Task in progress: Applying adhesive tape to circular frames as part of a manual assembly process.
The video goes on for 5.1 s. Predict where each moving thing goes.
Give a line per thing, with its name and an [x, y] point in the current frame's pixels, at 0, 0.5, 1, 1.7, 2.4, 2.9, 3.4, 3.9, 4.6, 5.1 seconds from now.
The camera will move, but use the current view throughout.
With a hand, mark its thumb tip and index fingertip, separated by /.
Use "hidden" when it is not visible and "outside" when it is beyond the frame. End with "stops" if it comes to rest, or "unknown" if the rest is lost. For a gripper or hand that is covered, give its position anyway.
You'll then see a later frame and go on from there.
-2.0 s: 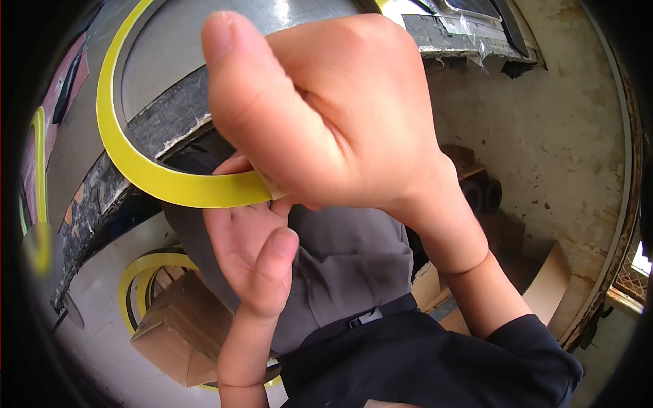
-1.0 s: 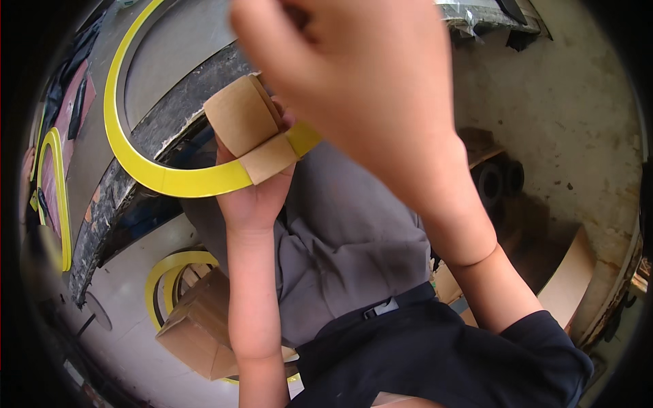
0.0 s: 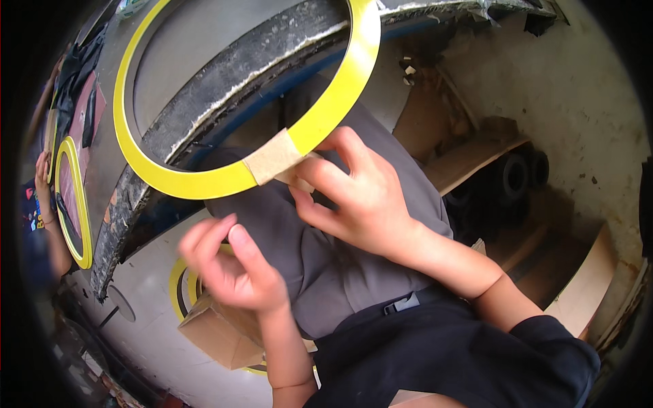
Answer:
yellow circular frame: [247, 76] [242, 84] [245, 82] [252, 66] [247, 73] [241, 74] [238, 85] [239, 87] [242, 87] [246, 87]
roll of brown paper tape: [299, 175] [295, 168] [271, 139] [307, 168] [347, 201] [368, 252] [375, 255] [358, 174] [349, 200] [322, 149]
left hand: [241, 220]/[221, 197] [235, 198]/[222, 159] [249, 190]/[233, 158] [285, 156]/[277, 123] [270, 178]/[252, 145] [274, 179]/[254, 132] [271, 173]/[261, 139] [284, 183]/[264, 138] [273, 173]/[265, 137] [270, 177]/[265, 128]
right hand: [305, 186]/[299, 168] [295, 179]/[292, 169] [283, 171]/[271, 146] [295, 184]/[289, 163] [344, 220]/[320, 195] [343, 252]/[327, 209] [355, 253]/[345, 212] [345, 213]/[354, 121] [330, 204]/[338, 176] [294, 152]/[288, 125]

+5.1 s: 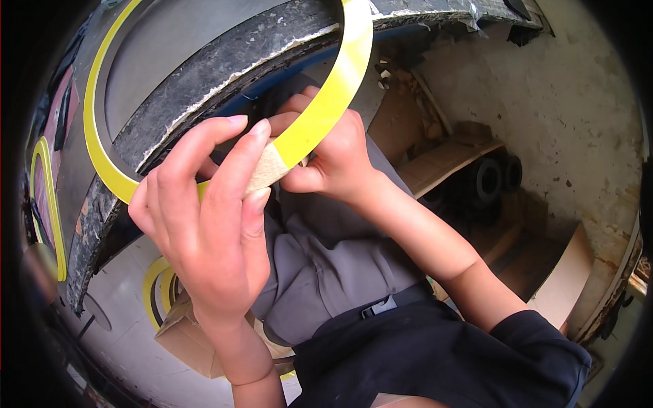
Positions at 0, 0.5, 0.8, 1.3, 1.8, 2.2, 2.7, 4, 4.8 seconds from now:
roll of brown paper tape: [301, 155] [258, 138] [303, 169] [378, 249] [372, 194] [362, 161] hidden hidden [299, 177]
left hand: [251, 186]/[247, 133] [250, 189]/[229, 133] [262, 183]/[260, 141] [256, 179]/[256, 140] [281, 176]/[274, 125] [268, 182]/[268, 131] [266, 179]/[241, 151] [222, 143]/[253, 108] [259, 194]/[284, 137]
right hand: [272, 158]/[267, 129] [233, 153]/[245, 119] [280, 172]/[279, 148] [390, 344]/[346, 200] [410, 354]/[336, 128] [324, 191]/[318, 115] outside/[366, 28] [236, 51]/[316, 35] [292, 202]/[310, 158]

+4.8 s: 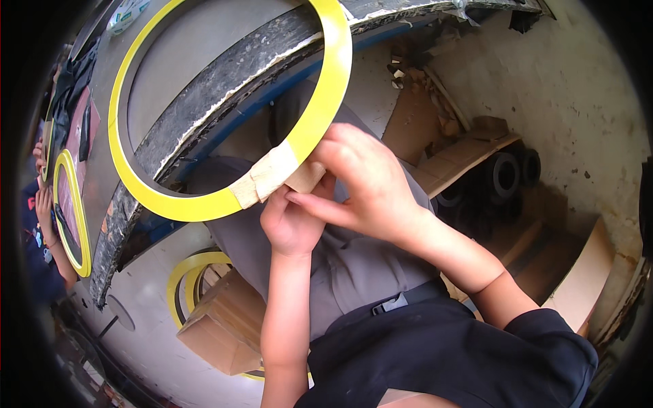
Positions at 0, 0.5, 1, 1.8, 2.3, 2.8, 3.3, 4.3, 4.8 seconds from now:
yellow circular frame: [230, 100] [228, 83] [243, 72] [239, 88] [238, 91] [240, 93] [239, 92] [231, 101] [232, 102]
roll of brown paper tape: [305, 175] [305, 167] [310, 165] [278, 129] [344, 200] [343, 192] [371, 201] [315, 147] hidden
left hand: [269, 192]/[293, 139] [299, 197]/[277, 179] [295, 152]/[286, 118] [273, 186]/[276, 173] [270, 192]/[264, 175] [276, 187]/[265, 177] [290, 185]/[267, 178] [282, 178]/[278, 175] [272, 181]/[275, 188]
right hand: [299, 198]/[312, 157] [304, 194]/[308, 171] [303, 194]/[307, 172] [291, 157]/[279, 137] [343, 223]/[349, 201] [344, 214]/[346, 193] [350, 193]/[342, 155] [302, 111]/[311, 108] [224, 90]/[295, 107]

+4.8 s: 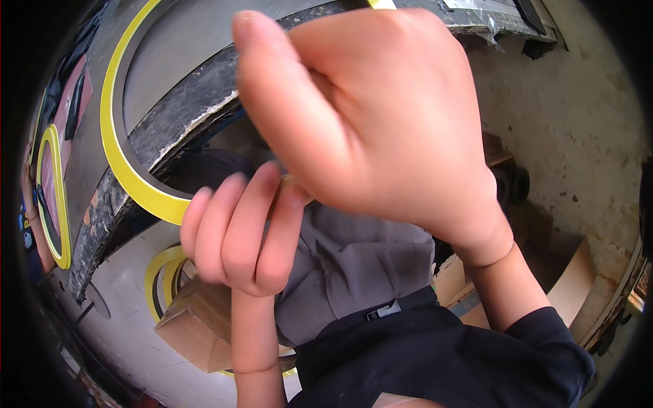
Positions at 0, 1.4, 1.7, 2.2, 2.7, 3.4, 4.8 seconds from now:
yellow circular frame: [248, 92] [254, 83] [261, 87] [258, 94] stops
roll of brown paper tape: hidden hidden hidden [294, 131] [289, 133] [314, 116] [302, 139]
left hand: [281, 186]/[292, 198] [289, 206]/[253, 131] [263, 220]/[251, 129] [226, 202]/[243, 177] [223, 193]/[246, 170] [234, 200]/[245, 178] [223, 199]/[247, 183]
right hand: [252, 76]/[328, 109] [364, 233]/[383, 213] [314, 168]/[315, 152] [280, 145]/[291, 128] [269, 150]/[283, 134] [296, 124]/[306, 113] [282, 144]/[298, 134]

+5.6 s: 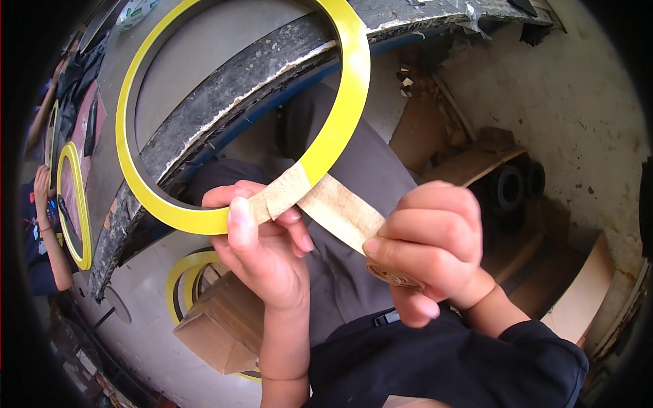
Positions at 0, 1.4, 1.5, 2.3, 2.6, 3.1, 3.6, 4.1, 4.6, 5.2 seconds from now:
yellow circular frame: [243, 107] [251, 93] [256, 94] [245, 109] [238, 117] [233, 114] [246, 110] [231, 109] stops
roll of brown paper tape: [396, 265] hidden hidden [265, 125] [279, 139] [314, 180] [337, 164] [361, 227] [354, 216] [349, 221]
left hand: [225, 201]/[250, 195] [291, 202]/[292, 183] [300, 203]/[300, 167] [231, 140]/[270, 89] [249, 156]/[282, 100] [265, 176]/[300, 143] [297, 183]/[303, 162] [254, 191]/[247, 168] [271, 195]/[249, 167] [287, 202]/[245, 169]
right hand: [385, 300]/[376, 238] [263, 80]/[306, 107] [260, 79]/[304, 107] [302, 25]/[313, 65] [361, 181]/[375, 164] [298, 197]/[321, 159] [320, 180]/[326, 165] [342, 235]/[327, 211] [339, 227]/[323, 203] [325, 204]/[313, 169]

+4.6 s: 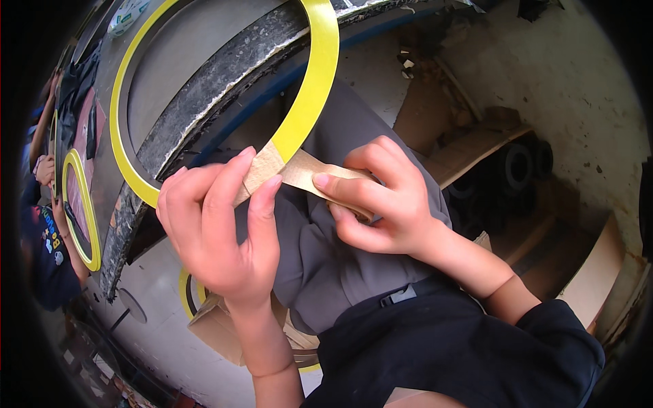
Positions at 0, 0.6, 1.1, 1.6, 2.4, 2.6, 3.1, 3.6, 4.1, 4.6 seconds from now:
roll of brown paper tape: [355, 196] [344, 196] [309, 145] [246, 106] [266, 98] [281, 119] [319, 158] [341, 155] [341, 155] [364, 244]
left hand: [269, 178]/[245, 151] [284, 183]/[242, 154] [287, 168]/[249, 157] [274, 177]/[285, 154] [236, 120]/[277, 64] [256, 141]/[282, 87] [291, 175]/[305, 136] [270, 257]/[192, 236] [286, 202]/[247, 175] [274, 195]/[252, 149]
right hand: [342, 207]/[322, 183] [320, 181]/[304, 145] [264, 135]/[289, 117] [221, 104]/[277, 109] [305, 59]/[306, 57] [341, 155]/[349, 128] [318, 180]/[316, 149] [338, 174]/[326, 150] [336, 175]/[324, 152] [346, 240]/[323, 210]

